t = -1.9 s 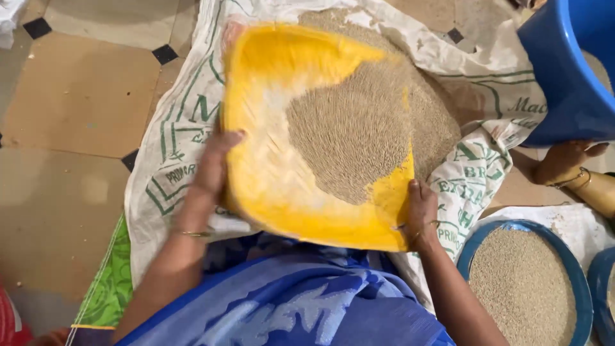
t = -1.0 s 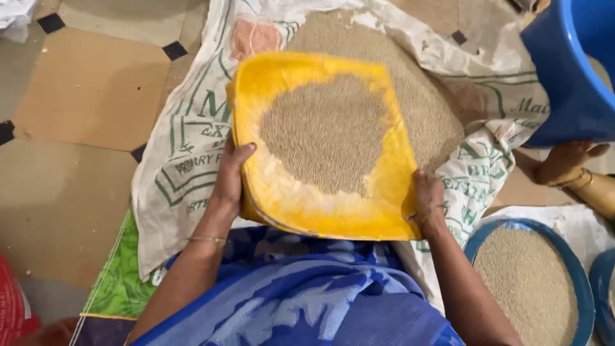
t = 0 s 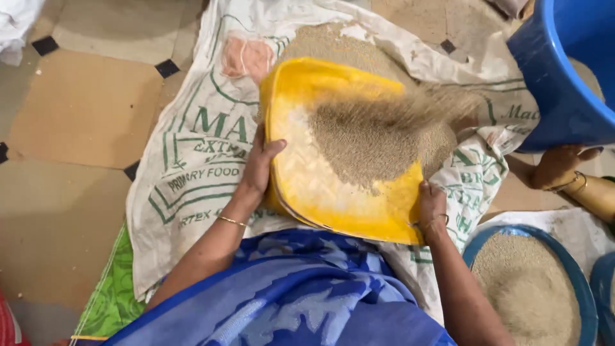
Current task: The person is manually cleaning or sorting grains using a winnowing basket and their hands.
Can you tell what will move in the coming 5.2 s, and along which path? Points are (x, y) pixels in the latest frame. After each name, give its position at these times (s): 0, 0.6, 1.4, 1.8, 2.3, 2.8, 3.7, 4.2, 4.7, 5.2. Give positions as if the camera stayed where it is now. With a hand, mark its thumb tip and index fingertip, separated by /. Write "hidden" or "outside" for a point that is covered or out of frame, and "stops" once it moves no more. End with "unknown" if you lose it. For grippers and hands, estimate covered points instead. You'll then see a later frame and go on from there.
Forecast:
yellow woven winnowing basket: (341, 152) (302, 134) (303, 143) (346, 104) (308, 133) (313, 107) (309, 154) (321, 151) (299, 128) (307, 144)
left hand: (282, 138)/(274, 110) (223, 163)/(214, 120) (233, 155)/(224, 119) (264, 138)/(235, 70) (227, 132)/(231, 101) (222, 154)/(205, 91) (239, 151)/(233, 126) (250, 143)/(248, 121) (218, 156)/(210, 118) (226, 155)/(222, 126)
right hand: (426, 177)/(420, 188) (404, 175)/(396, 184) (400, 169)/(399, 175) (424, 162)/(413, 168) (406, 181)/(398, 187) (419, 151)/(410, 162) (400, 178)/(396, 188) (410, 179)/(408, 186) (400, 170)/(394, 178) (405, 169)/(400, 182)

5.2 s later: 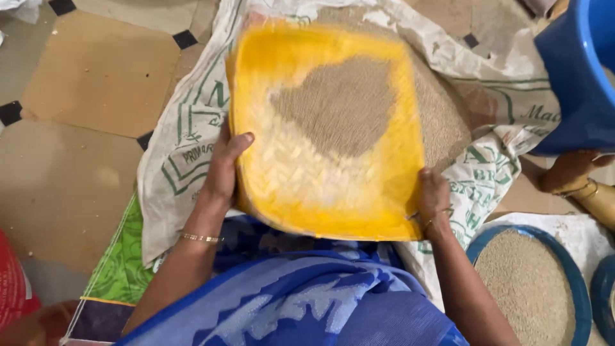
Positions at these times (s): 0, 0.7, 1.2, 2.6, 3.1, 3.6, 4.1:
yellow woven winnowing basket: (327, 135) (364, 97) (315, 122) (315, 134) (334, 145) (320, 167) (315, 166)
left hand: (248, 139)/(244, 108) (282, 109)/(260, 44) (229, 105)/(250, 91) (243, 117)/(244, 99) (271, 134)/(266, 110) (253, 183)/(256, 155) (260, 188)/(255, 154)
right hand: (422, 169)/(414, 182) (439, 159)/(428, 165) (414, 180)/(405, 189) (407, 176)/(402, 185) (419, 183)/(413, 193) (420, 198)/(418, 207) (362, 170)/(355, 152)

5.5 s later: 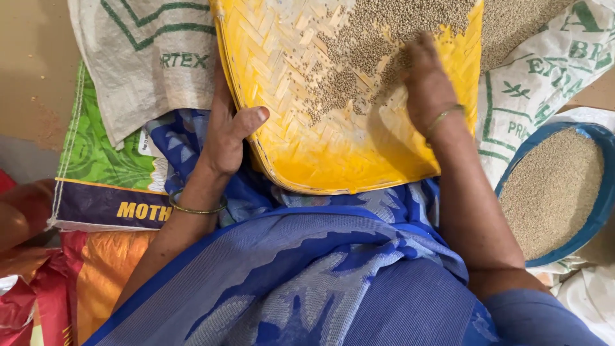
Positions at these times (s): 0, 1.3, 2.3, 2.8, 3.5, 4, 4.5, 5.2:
yellow woven winnowing basket: (348, 72) (352, 78) (350, 86) (362, 78) (365, 76) (361, 88) stops
left hand: (261, 117)/(238, 42) (261, 114)/(243, 43) (265, 115)/(241, 46) (272, 109)/(252, 43) (275, 101)/(255, 41) (271, 106)/(253, 43) (267, 114)/(252, 48) (271, 119)/(247, 43)
right hand: (410, 78)/(409, 46) (351, 128)/(349, 103) (377, 116)/(359, 95) (327, 132)/(309, 99) (338, 126)/(307, 94) (395, 143)/(377, 113) (406, 123)/(405, 95) (391, 91)/(392, 62)

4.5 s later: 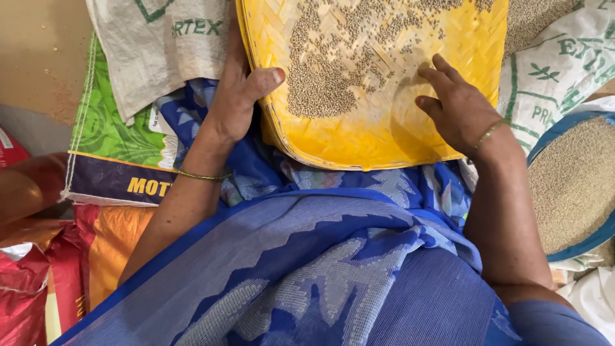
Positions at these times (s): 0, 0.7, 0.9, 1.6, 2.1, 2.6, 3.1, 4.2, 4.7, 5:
yellow woven winnowing basket: (371, 58) (369, 53) (370, 50) (379, 51) (376, 51) (379, 43) (387, 39) (383, 41) stops
left hand: (275, 78)/(261, 10) (279, 84)/(256, 5) (282, 81)/(261, 6) (289, 76)/outside (283, 74)/outside (283, 70)/outside (289, 75)/(274, 4) (286, 74)/(267, 5) stops
right hand: (419, 99)/(419, 70) (404, 64)/(408, 34) (371, 79)/(369, 37) (337, 104)/(300, 81) (467, 61)/(447, 43) (468, 62)/(465, 43) (366, 117)/(356, 87) (428, 88)/(426, 54) (362, 108)/(364, 75) (378, 99)/(362, 74)

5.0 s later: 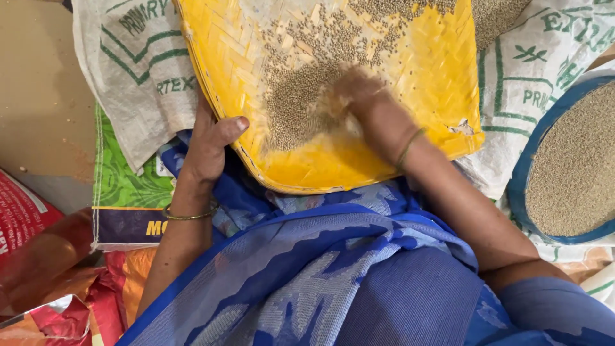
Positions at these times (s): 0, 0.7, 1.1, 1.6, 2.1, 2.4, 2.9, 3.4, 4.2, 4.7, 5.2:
right hand: (351, 116)/(330, 95) (357, 65)/(346, 23) (317, 92)/(285, 63) (424, 49)/(398, 30) (458, 79)/(452, 57) (404, 99)/(402, 71) (417, 73)/(410, 44) (349, 101)/(335, 66) outside (489, 40)/(469, 22) (357, 124)/(340, 95)

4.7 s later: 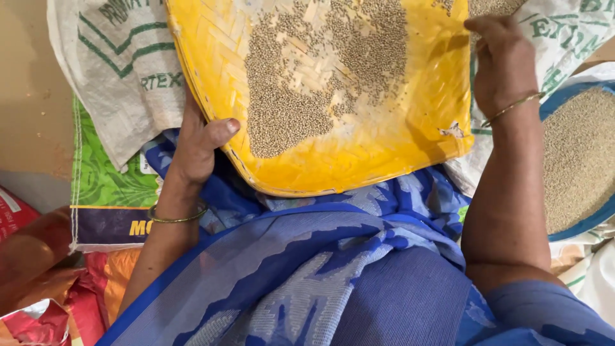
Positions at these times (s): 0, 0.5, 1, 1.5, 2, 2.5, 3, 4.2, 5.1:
right hand: (486, 46)/(467, 28) (355, 124)/(339, 95) (369, 91)/(363, 61) (379, 50)/(381, 3) (360, 42)/outside (339, 73)/(314, 50) unknown

